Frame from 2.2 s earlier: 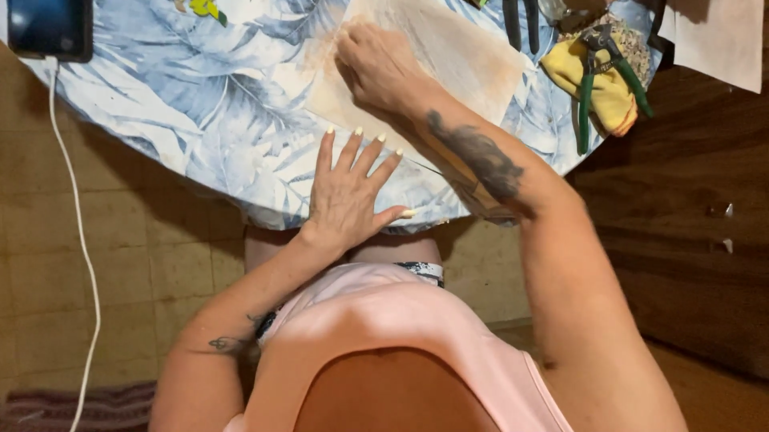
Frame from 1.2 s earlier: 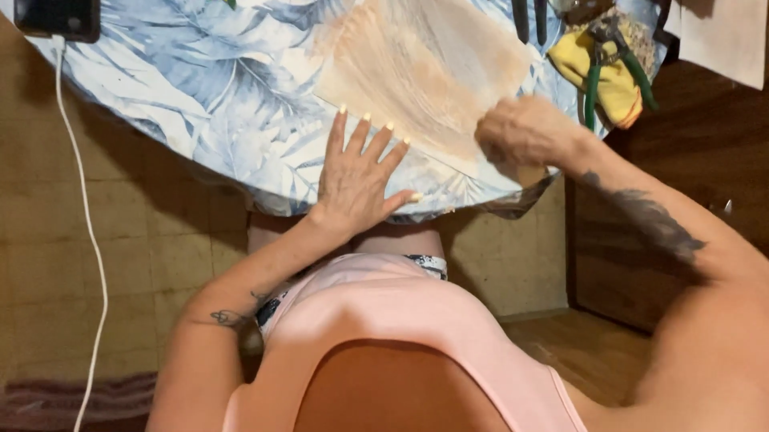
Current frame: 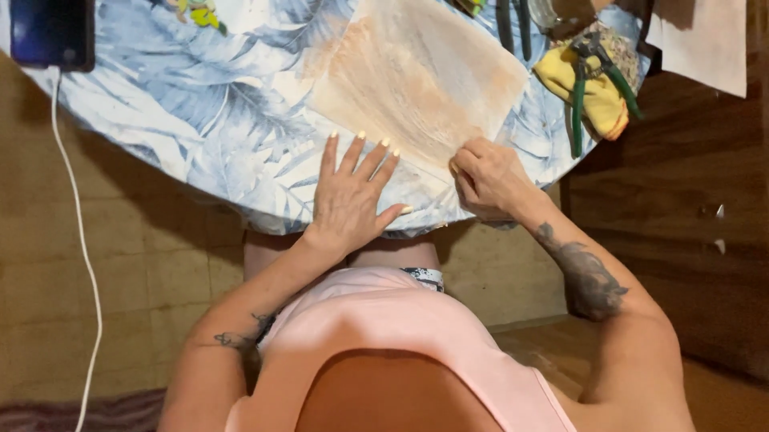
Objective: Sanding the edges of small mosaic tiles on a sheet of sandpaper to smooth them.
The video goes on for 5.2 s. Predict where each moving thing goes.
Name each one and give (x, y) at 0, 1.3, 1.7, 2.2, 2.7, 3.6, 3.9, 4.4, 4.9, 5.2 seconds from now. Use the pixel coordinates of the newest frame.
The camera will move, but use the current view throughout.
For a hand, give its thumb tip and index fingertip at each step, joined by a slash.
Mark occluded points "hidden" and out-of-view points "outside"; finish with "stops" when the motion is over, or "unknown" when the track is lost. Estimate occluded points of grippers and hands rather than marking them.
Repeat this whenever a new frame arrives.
dark teal mosaic tile: hidden hidden hidden hidden hidden (424, 119) (423, 122) (420, 127) (418, 132) (415, 139)
left hand: (406, 206)/(395, 158) (403, 215)/(382, 159) (407, 215)/(376, 153) (401, 215)/(379, 159) (403, 182)/(387, 144) (415, 123)/(436, 103) (416, 131)/(438, 110) (419, 147)/(431, 117) (417, 141)/(428, 114) (416, 154)/(425, 123)
right hand: (452, 173)/(462, 171) (448, 169)/(451, 165) (346, 81)/(350, 90) (335, 93)/(345, 88) (487, 133)/(488, 127) (429, 121)/(415, 132) (424, 113)/(418, 137) (421, 120)/(411, 140) (445, 121)/(414, 145) (418, 130)/(410, 144)

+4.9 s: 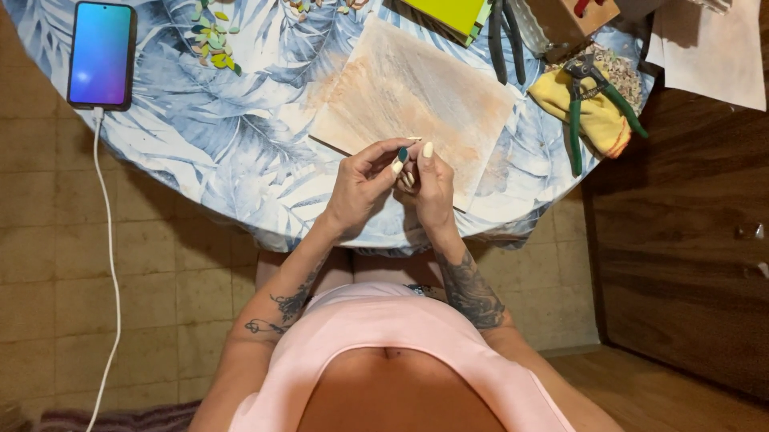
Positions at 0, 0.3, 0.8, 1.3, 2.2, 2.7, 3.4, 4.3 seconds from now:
dark teal mosaic tile: (402, 155) (401, 162) hidden hidden (389, 167) hidden hidden hidden
left hand: (400, 163)/(410, 138) (402, 176)/(410, 146) (389, 214)/(384, 172) (387, 216)/(382, 175) (384, 175)/(393, 156) (361, 199)/(355, 163) (395, 148)/(409, 126) (389, 156)/(406, 130)
right hand: (428, 145)/(401, 168) (404, 154)/(398, 166) (403, 174)/(411, 172) (411, 181)/(415, 173) (395, 165)/(387, 174) (331, 90)/(340, 89) (434, 151)/(433, 139) (394, 136)/(390, 152)

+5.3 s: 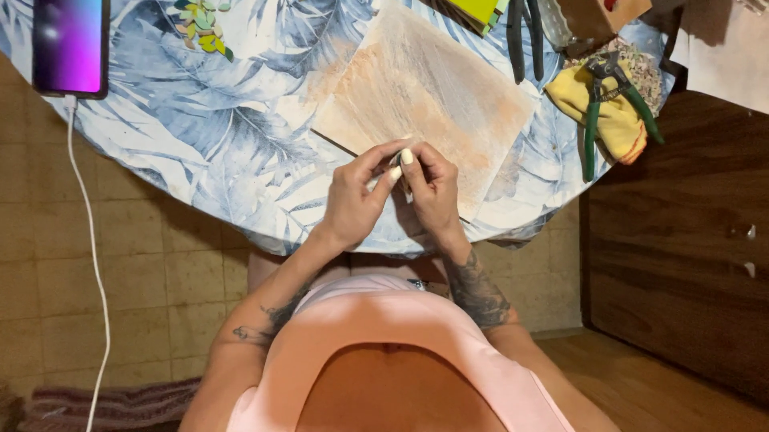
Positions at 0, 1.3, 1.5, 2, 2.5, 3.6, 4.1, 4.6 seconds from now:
dark teal mosaic tile: (395, 160) hidden hidden (373, 148) (365, 155) (374, 164) (236, 76) hidden
left hand: (397, 169)/(406, 142) (347, 175)/(325, 135) (361, 172)/(373, 129) (358, 160)/(376, 133) (355, 188)/(365, 125) (381, 183)/(380, 151) (238, 84)/(238, 71) (173, 9)/outside
right hand: (403, 148)/(397, 167) (484, 154)/(491, 150) (409, 155)/(406, 154) (383, 147)/(367, 152) (371, 151)/(363, 164) (412, 148)/(368, 172) (491, 129)/(472, 129) (502, 119)/(484, 113)

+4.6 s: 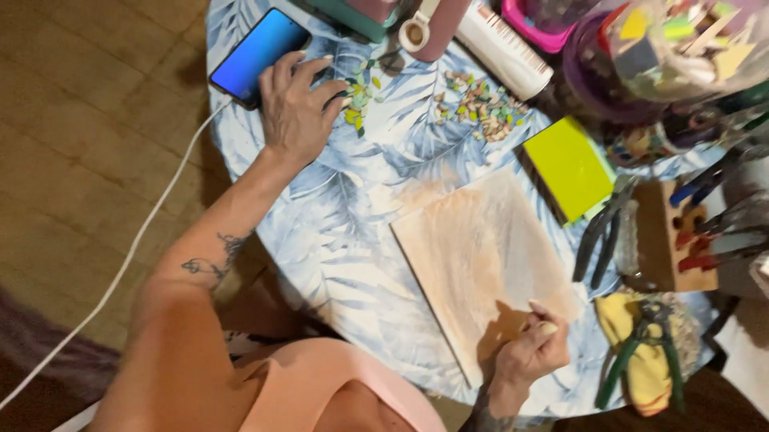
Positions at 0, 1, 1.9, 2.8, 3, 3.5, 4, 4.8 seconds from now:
mint green leaf-shaped mosaic tile: hidden hidden hidden hidden hidden (493, 222) (474, 275) hidden
left hand: (341, 95)/(344, 85) (347, 100)/(358, 84) (327, 99)/(352, 84) (326, 102)/(351, 89) (327, 106)/(354, 91) (457, 244)/(482, 210) (471, 287)/(486, 277) (412, 365)/(428, 317)
right hand: (553, 327)/(535, 304) (523, 300)/(521, 299) (501, 99)/(506, 100) (526, 86)/(531, 91) (514, 106)/(527, 106) (503, 221)/(516, 203) (497, 265)/(488, 262) (446, 242)/(449, 241)

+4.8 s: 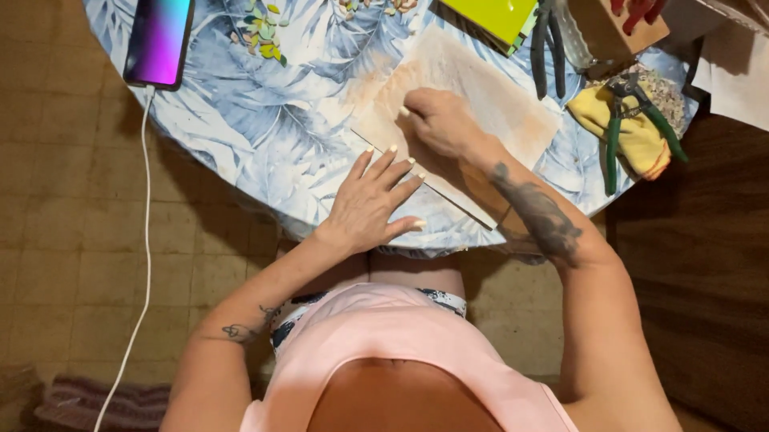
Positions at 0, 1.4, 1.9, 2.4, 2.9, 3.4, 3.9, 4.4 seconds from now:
left hand: (424, 224)/(419, 181) (419, 240)/(419, 183) (418, 240)/(413, 185) (418, 243)/(416, 183) (422, 240)/(417, 184) (402, 135)/(413, 98) (408, 134)/(417, 107) (402, 206)/(399, 165)
right hand: (406, 114)/(408, 112) (382, 103)/(391, 102) (410, 154)/(414, 153) (450, 194)/(456, 192) (483, 196)/(481, 192) (423, 114)/(417, 132) (415, 115)/(415, 130) (464, 186)/(472, 191)

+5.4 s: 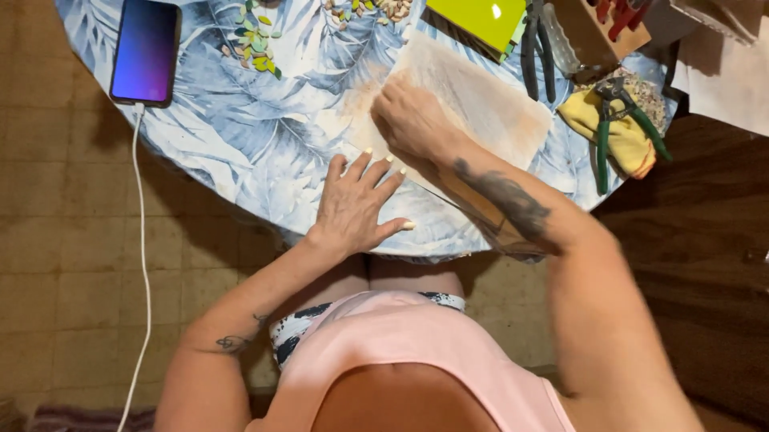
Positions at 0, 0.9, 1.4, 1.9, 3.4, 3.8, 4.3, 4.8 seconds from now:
left hand: (410, 226)/(401, 176) (439, 179)/(446, 158) (426, 230)/(420, 188) (423, 234)/(419, 189) (424, 235)/(418, 186) (422, 237)/(417, 187) (422, 236)/(415, 186) (428, 209)/(427, 172)
right hand: (376, 117)/(384, 114) (444, 167)/(442, 175) (457, 193)/(470, 194) (440, 190)/(452, 188) (438, 181)/(447, 174) (428, 182)/(433, 175) (377, 134)/(384, 130) (469, 189)/(465, 192)

